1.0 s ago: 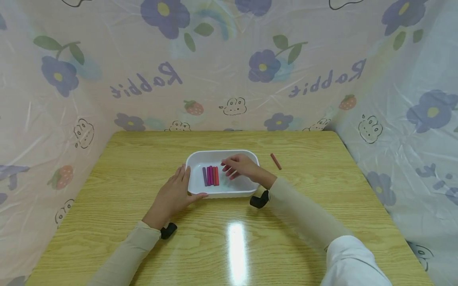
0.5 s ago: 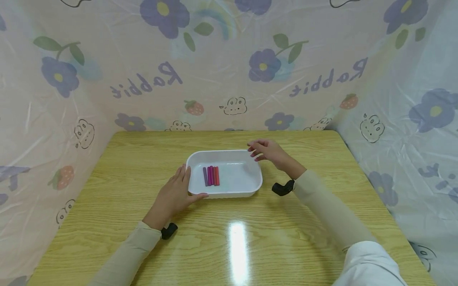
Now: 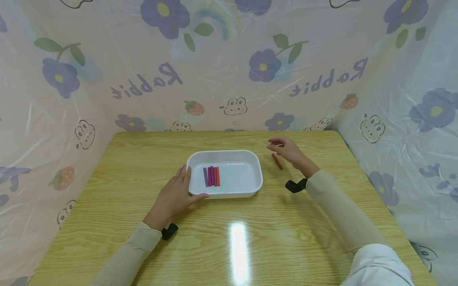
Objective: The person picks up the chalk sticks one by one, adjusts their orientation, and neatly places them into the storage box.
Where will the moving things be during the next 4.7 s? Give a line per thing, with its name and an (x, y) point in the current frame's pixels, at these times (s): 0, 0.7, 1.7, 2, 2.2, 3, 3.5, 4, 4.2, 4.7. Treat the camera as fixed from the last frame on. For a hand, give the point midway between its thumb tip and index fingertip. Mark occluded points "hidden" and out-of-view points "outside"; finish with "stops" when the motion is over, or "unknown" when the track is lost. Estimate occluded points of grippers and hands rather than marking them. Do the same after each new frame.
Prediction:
reddish-brown chalk stick: (277, 161) (277, 161) (274, 159) (275, 159) (274, 157) (273, 151) (264, 153) (251, 161) (245, 163) (232, 168)
right hand: (270, 144) (279, 157) (277, 163) (277, 163) (276, 159) (274, 150) (265, 152) (252, 159) (246, 162) (232, 164)

